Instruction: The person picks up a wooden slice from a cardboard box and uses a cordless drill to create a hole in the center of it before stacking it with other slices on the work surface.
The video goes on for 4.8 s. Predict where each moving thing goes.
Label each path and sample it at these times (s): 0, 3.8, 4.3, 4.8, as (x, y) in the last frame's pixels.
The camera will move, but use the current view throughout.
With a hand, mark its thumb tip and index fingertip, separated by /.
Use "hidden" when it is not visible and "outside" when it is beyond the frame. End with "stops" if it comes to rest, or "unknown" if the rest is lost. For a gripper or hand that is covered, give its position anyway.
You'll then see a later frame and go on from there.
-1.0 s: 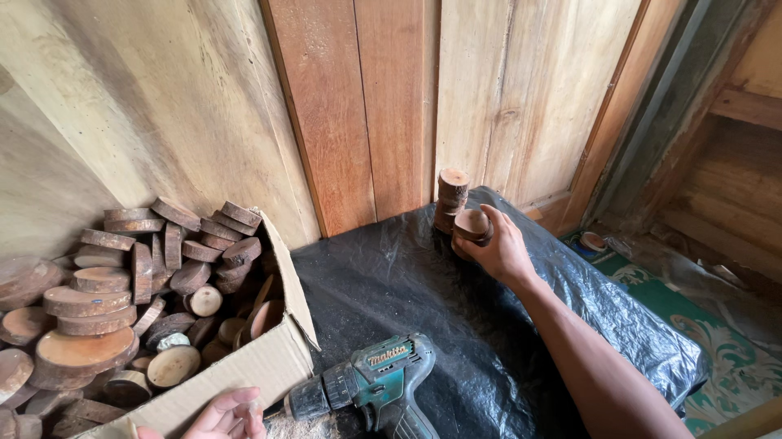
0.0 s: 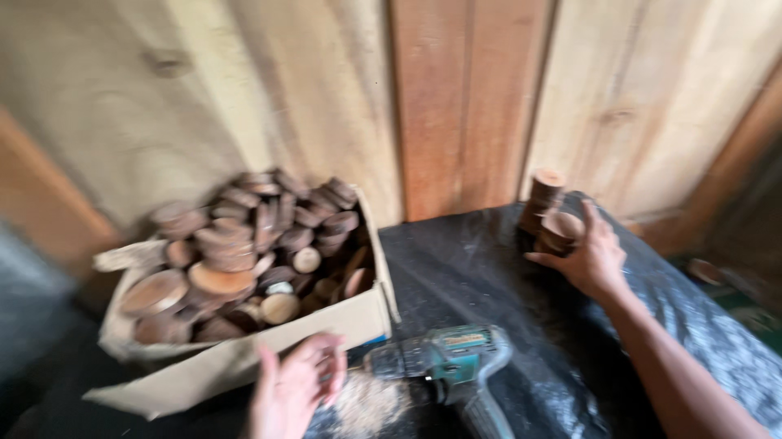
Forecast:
left hand: (259, 347)/(343, 342) (300, 281)/(298, 280) (293, 291)/(307, 257) (310, 315)/(303, 293)

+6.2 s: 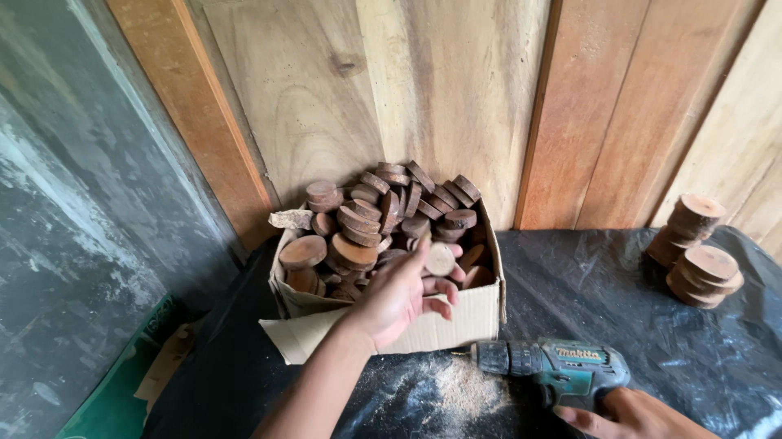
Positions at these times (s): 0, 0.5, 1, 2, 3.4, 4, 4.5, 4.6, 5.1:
teal Makita cordless drill: (569, 371) (573, 379) (574, 376) (624, 370) (618, 364) (626, 364) stops
small round wooden slice: (439, 260) (483, 352) (476, 348) (460, 346) (461, 338) (465, 343) stops
left hand: (430, 244)/(465, 251) (472, 351)/(489, 340) (465, 357)/(474, 334) (463, 350)/(472, 335) (448, 341)/(473, 324) (450, 342)/(474, 339) (450, 341)/(476, 326) stops
right hand: (583, 420)/(577, 416) (557, 421)/outside (570, 419)/(634, 436) (633, 412)/(621, 422) (613, 394)/(570, 391) (620, 396)/(580, 390) (619, 407)/(576, 399) stops

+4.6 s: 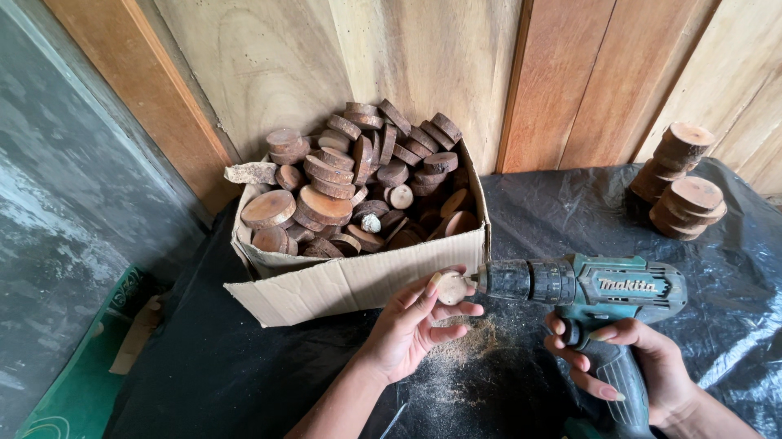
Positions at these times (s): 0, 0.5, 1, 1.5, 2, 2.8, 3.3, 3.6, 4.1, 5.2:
right hand: (604, 338)/(564, 335) (604, 337)/(564, 334) (602, 335)/(563, 332) (601, 335)/(562, 333) (601, 334)/(563, 332) (600, 334)/(565, 334) (593, 331)/(556, 332) (591, 333)/(559, 331) (584, 325)/(561, 332) (587, 328)/(562, 334)

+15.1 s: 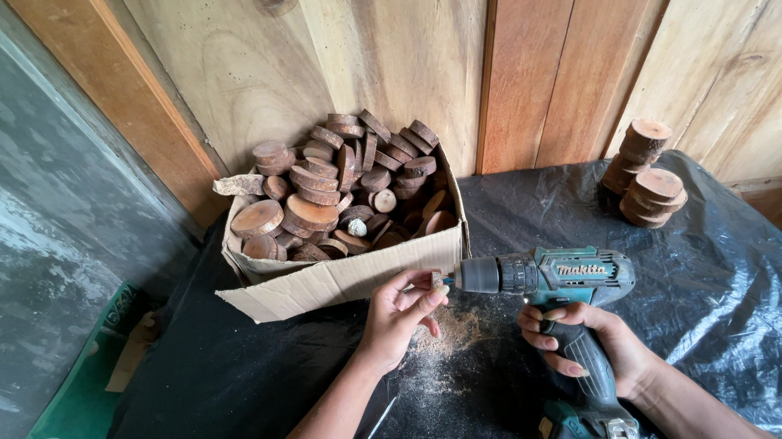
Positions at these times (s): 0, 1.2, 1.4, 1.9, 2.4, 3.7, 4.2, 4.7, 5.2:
teal Makita cordless drill: (569, 289) (568, 288) (569, 287) (571, 287) (564, 289) (567, 287) (564, 289) (570, 287) (594, 278)
small round wooden slice: (436, 280) (440, 282) (438, 281) (435, 280) (441, 284) (436, 282) (439, 284) (434, 280) (419, 278)
left hand: (441, 296)/(442, 284) (444, 297)/(446, 282) (443, 296)/(445, 283) (439, 294)/(441, 282) (445, 300)/(446, 285) (442, 298)/(443, 283) (445, 300)/(448, 280) (439, 293)/(442, 281) (409, 286)/(428, 267)
right hand: (556, 317)/(538, 323) (555, 317)/(537, 324) (555, 317)/(538, 323) (557, 316)/(539, 323) (554, 318)/(535, 324) (554, 318)/(535, 323) (552, 319)/(531, 324) (559, 317)/(540, 321) (582, 302)/(550, 297)

